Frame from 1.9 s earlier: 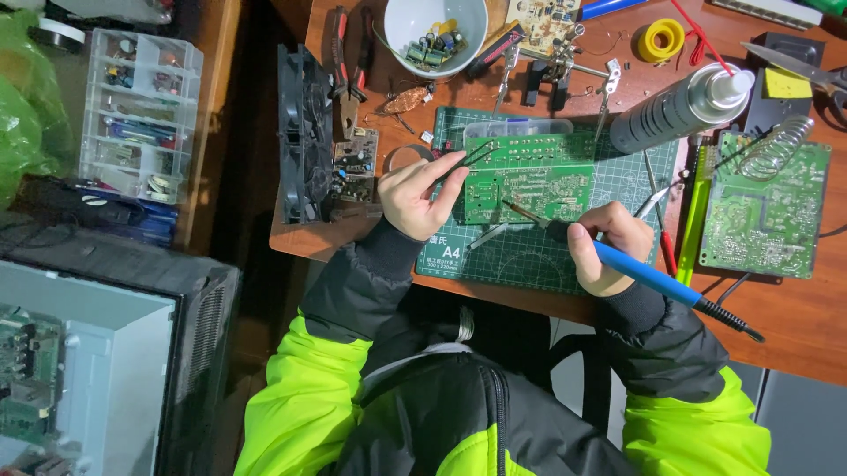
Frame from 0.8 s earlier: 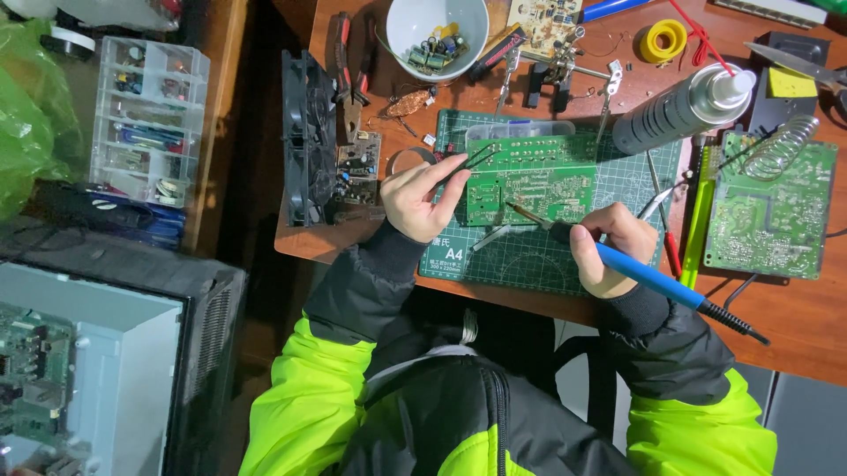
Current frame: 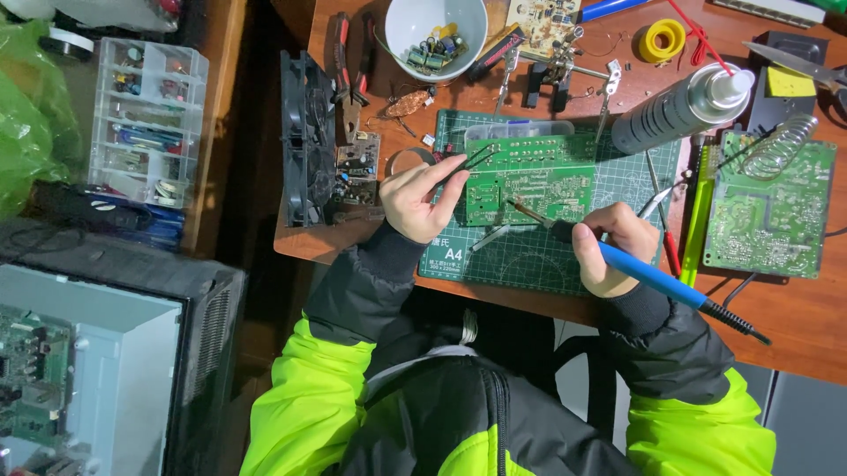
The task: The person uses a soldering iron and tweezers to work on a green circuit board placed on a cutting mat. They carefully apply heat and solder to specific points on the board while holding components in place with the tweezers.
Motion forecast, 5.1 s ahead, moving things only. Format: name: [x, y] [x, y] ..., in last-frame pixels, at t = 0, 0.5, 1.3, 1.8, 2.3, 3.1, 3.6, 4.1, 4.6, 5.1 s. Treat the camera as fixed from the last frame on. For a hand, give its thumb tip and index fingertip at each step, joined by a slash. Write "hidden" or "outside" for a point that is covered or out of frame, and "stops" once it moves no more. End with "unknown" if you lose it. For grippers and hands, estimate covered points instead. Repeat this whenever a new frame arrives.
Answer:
black curved tweezers: [466, 164] [467, 163] [467, 163] [466, 163] [467, 164] [465, 162] [465, 161] [472, 171] [472, 191] [459, 183]
left hand: [464, 172]/[468, 157] [465, 172]/[468, 157] [465, 173]/[468, 158] [466, 173]/[468, 158] [466, 174]/[468, 158] [465, 174]/[468, 159] [466, 173]/[468, 157] [472, 173]/[470, 166] [455, 170]/[447, 192] [438, 179]/[431, 196]
right hand: [581, 216]/[582, 233] [579, 216]/[579, 232] [576, 215]/[577, 234] [577, 216]/[577, 235] [579, 216]/[578, 231] [573, 223]/[574, 240] [597, 227]/[596, 246] [587, 213]/[586, 232] [583, 223]/[582, 242] [582, 223]/[582, 241]

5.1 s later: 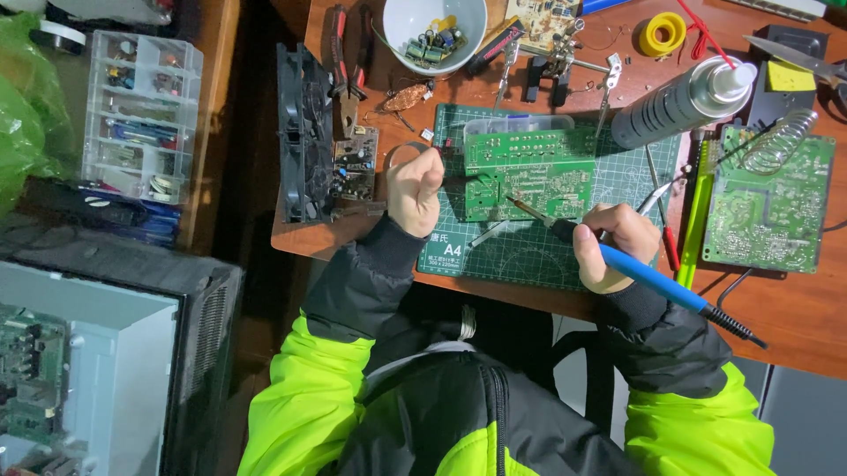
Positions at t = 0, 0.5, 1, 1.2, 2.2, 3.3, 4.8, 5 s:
black curved tweezers: [459, 178] [484, 173] [486, 164] [479, 157] stops
left hand: [438, 174]/[431, 191] [481, 185]/[452, 194] [472, 180]/[473, 172] [461, 169]/[464, 164] stops

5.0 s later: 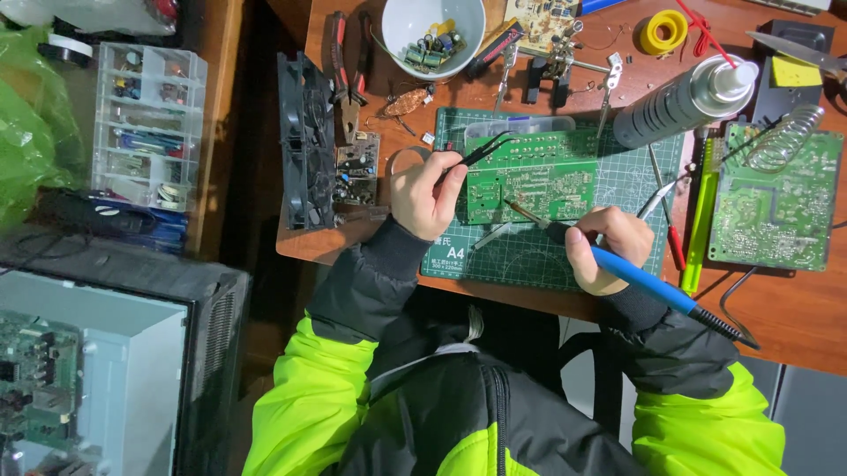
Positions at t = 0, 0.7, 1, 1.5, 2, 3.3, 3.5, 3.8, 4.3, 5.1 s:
right hand: [573, 220]/[573, 237] [576, 221]/[578, 237] [573, 219]/[574, 237] [580, 219]/[580, 235] [582, 216]/[582, 232] [583, 212]/[581, 227] stops

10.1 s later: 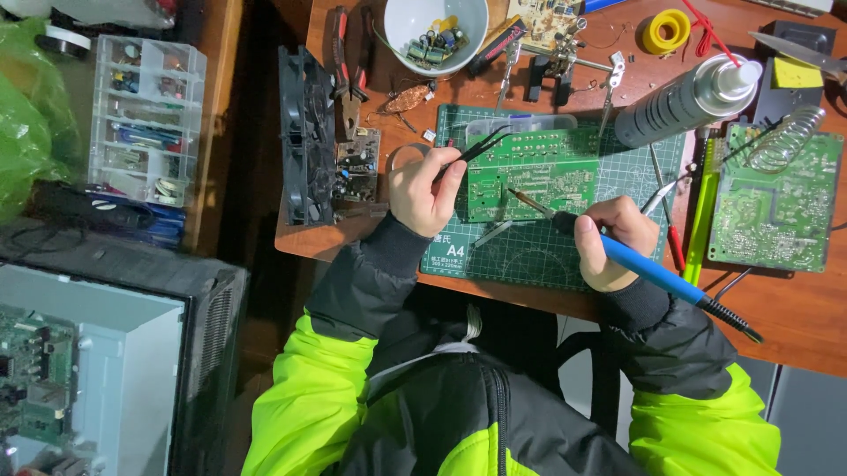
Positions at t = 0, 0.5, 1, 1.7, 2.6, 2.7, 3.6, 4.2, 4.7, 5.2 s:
left hand: [459, 165]/[462, 160] [459, 164]/[461, 160] [460, 163]/[461, 160] [460, 163]/[462, 160] [456, 163]/[460, 160] [455, 163]/[461, 160] [455, 165]/[458, 159] [455, 163]/[458, 159] [453, 159]/[456, 155] [439, 158]/[446, 158]

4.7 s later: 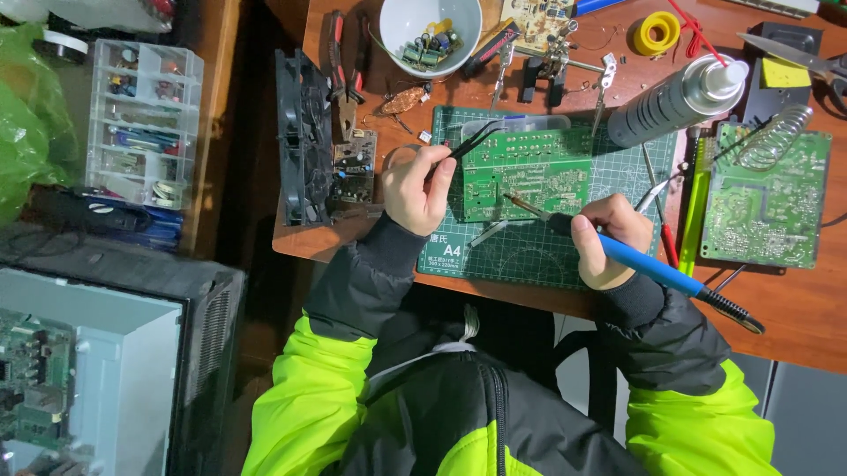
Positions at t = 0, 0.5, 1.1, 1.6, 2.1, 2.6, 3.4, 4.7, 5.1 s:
blue soldering iron: [625, 255] [634, 260] [651, 256] [701, 309] [695, 278] [679, 260] [699, 198] [726, 179] [726, 179]
black curved tweezers: [463, 148] [456, 145] [423, 144] [478, 172] [550, 210] [529, 227] [525, 235] [457, 230] [451, 229]
left hand: [449, 159]/[451, 155] [435, 158]/[442, 158] [403, 167]/[412, 164] [465, 191]/[474, 179] [521, 223]/[523, 213] [509, 235]/[510, 228] [508, 243]/[508, 234] [444, 237]/[438, 233] [454, 236]/[447, 232]
right hand: [581, 210]/[578, 224] [586, 215]/[583, 231] [640, 214]/[631, 221] [697, 261]/[696, 264] [676, 253]/[695, 245] [689, 263]/[697, 236] [683, 181]/[735, 160] [583, 229]/[597, 219] [583, 219]/[598, 221]

